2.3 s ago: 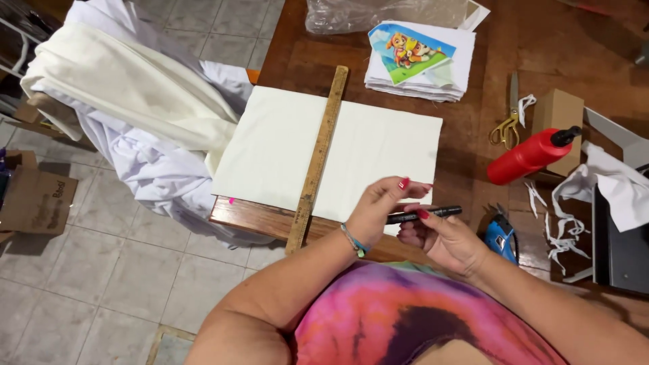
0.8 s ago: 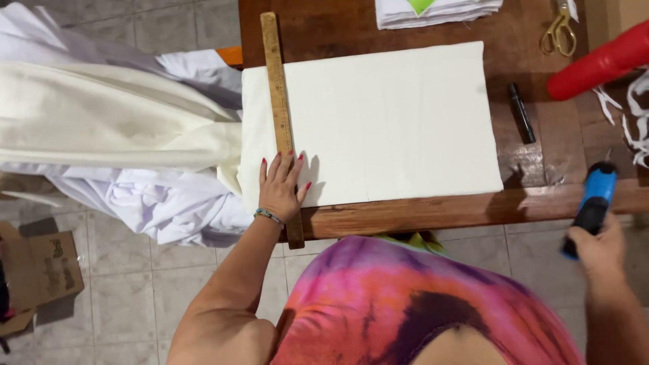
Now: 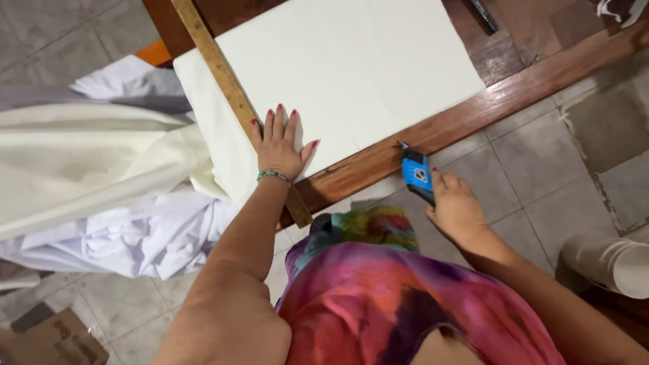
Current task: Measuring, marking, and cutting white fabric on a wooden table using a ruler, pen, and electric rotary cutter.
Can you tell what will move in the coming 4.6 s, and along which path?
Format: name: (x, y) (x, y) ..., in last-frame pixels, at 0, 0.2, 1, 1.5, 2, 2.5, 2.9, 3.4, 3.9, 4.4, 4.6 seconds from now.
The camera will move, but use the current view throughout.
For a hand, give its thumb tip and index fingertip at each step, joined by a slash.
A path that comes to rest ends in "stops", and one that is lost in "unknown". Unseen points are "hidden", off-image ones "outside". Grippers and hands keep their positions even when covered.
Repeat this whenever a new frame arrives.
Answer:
blue and black electric cutter: (418, 178) (396, 179) (387, 184) (385, 181) (387, 181) (385, 179) (379, 171) (368, 153) (355, 138) (344, 119) (341, 107)
left hand: (315, 139)/(295, 113) (316, 141)/(294, 114) (322, 155)/(291, 116) (334, 165)/(331, 130) (346, 198)/(349, 153) (345, 200)/(347, 155) (335, 190)/(347, 154) (336, 186)/(346, 153) (337, 165)/(348, 148) (342, 166)/(352, 148) (346, 173)/(354, 149)
right hand: (429, 207)/(435, 172) (408, 209)/(412, 175) (379, 199)/(387, 195) (380, 193)/(391, 189) (378, 195)/(391, 188) (379, 192)/(390, 187) (372, 184)/(384, 176) (361, 165)/(371, 161) (346, 147)/(358, 146) (335, 127)/(346, 128) (335, 115)/(345, 117)

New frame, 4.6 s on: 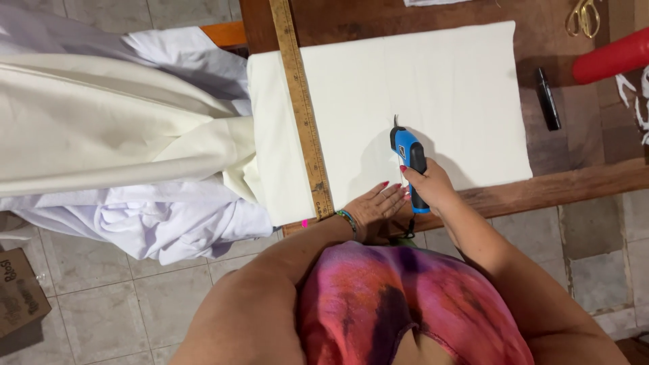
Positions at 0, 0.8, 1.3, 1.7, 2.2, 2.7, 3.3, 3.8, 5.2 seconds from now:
blue and black electric cutter: (411, 160) (400, 100) (397, 68) (467, 56) (607, 149) stops
cream-white fabric rectangle: hidden hidden hidden hidden (450, 114) (450, 114) (448, 115) (452, 108) (508, 126)
left hand: (389, 219)/(406, 200) (395, 212)/(404, 201) (393, 207)/(403, 199) (397, 212)/(410, 200) (391, 218)/(403, 197) (402, 195)/(408, 179) (414, 184)/(421, 165) (415, 183)/(423, 164) (419, 212)/(426, 182)
right hand: (406, 168)/(411, 170) (392, 107)/(400, 111) (384, 72)/(393, 78) (453, 87)/(472, 71) (599, 174)/(628, 146) (525, 183)/(526, 162) (504, 174)/(498, 160) (529, 141)/(522, 143) (574, 179)/(581, 165)

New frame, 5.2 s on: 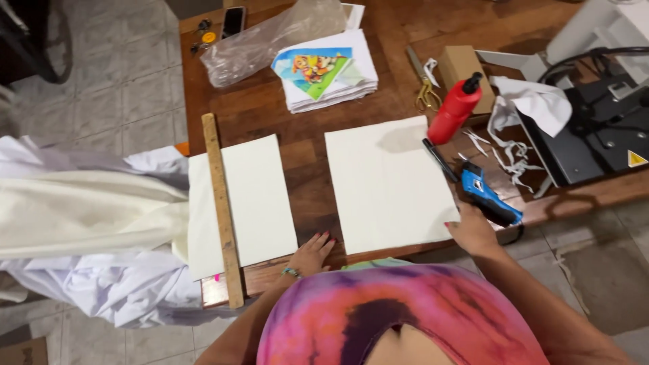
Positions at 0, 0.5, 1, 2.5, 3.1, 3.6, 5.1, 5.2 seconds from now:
wooden ruler: (222, 210) (222, 210) (222, 210) (261, 183) (282, 190) (272, 179) stops
long cream-white fabric: (172, 215) (172, 215) (172, 215) (167, 207) (180, 215) (174, 221) (159, 217) (180, 213)
left hand: (329, 269)/(333, 241) (295, 302)/(295, 287) (247, 303)/(245, 293) (289, 231)/(272, 205) (308, 232)/(290, 207) (254, 271)/(245, 248) (209, 257)/(205, 250) (194, 253)/(194, 262)
right hand: (448, 223)/(458, 211) (559, 168)/(560, 158) (368, 234)/(366, 230) (325, 191)/(337, 191) (350, 205)/(364, 201) (357, 219)/(367, 214) (300, 270)/(290, 248) (303, 271)/(292, 248)

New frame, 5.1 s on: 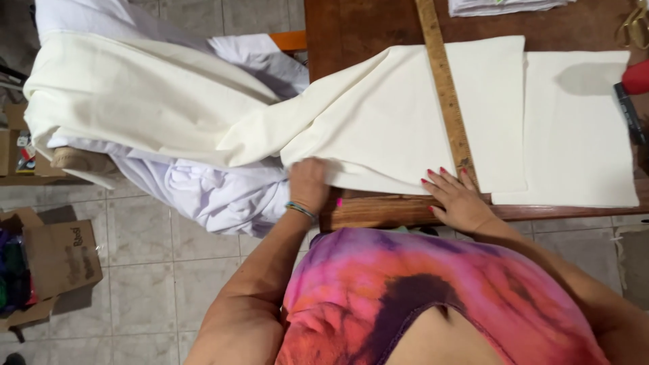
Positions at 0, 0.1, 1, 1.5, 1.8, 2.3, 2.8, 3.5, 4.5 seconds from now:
long cream-white fabric: (304, 122) (305, 121) (299, 109) (295, 116) (288, 132) (278, 132) (290, 131) (227, 100) (232, 118)
left hand: (331, 177)/(329, 170) (302, 169)/(297, 179) (302, 117)/(312, 121) (283, 135)/(298, 137) (271, 163)/(286, 160) (261, 152)/(273, 145) (279, 146)/(276, 137) (319, 151)/(320, 150) (291, 180)/(293, 169)
right hand: (432, 209)/(423, 184) (435, 210)/(424, 184) (441, 210)/(424, 182) (437, 211)/(423, 185) (437, 211)/(423, 184) (440, 212)/(424, 184) (430, 197)/(424, 175) (168, 131)/(155, 125) outside

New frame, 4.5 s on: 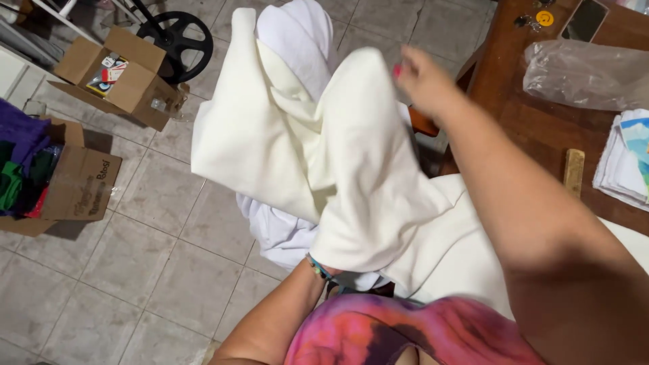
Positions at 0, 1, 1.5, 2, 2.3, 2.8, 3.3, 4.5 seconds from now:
wooden ruler: (573, 177) (573, 177) (573, 177) (573, 177) (573, 177) (573, 177) (632, 285) outside
long cream-white fabric: (360, 182) (364, 209) (359, 203) (364, 207) (362, 203) (351, 202) (387, 215) (387, 215)
left hand: (381, 264)/(381, 249) (329, 268)/(329, 257) (321, 250)/(319, 251) (321, 247)/(317, 252) (304, 209)/(319, 217) (285, 242)/(281, 236) (460, 315)/(479, 297) (423, 318)/(439, 312)
right hand: (396, 82)/(394, 60) (415, 185)/(413, 182) (448, 176)/(448, 156) (480, 310)/(492, 290) (473, 315)/(491, 292) (470, 318)/(490, 294) (528, 330)/(564, 329) outside

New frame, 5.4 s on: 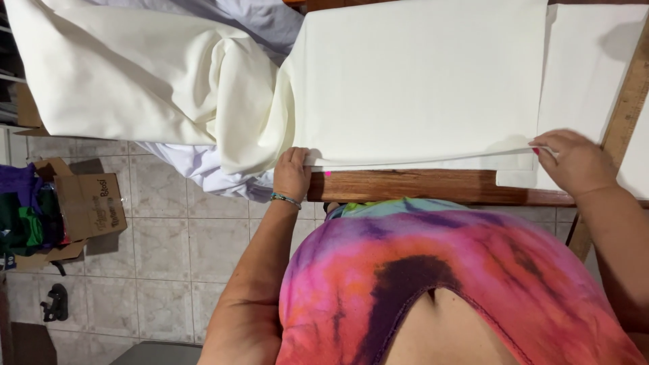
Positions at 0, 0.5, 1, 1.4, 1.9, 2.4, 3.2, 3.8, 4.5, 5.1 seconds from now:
left hand: (305, 164)/(307, 152) (287, 147)/(290, 144) (269, 128)/(270, 114) (285, 143)/(287, 130) (265, 118)/(270, 99) (287, 165)/(288, 159) (293, 158)/(291, 150) (287, 165)/(288, 160) (290, 166)/(291, 158) (290, 175)/(291, 162)
right hand: (538, 150)/(535, 144) (550, 105)/(557, 103) (581, 100)/(599, 88) (548, 124)/(555, 118) (585, 88)/(608, 73) (524, 160)/(530, 151) (526, 155)/(528, 153) (522, 156)/(523, 150) (524, 157)/(526, 152) (520, 159)/(520, 155)

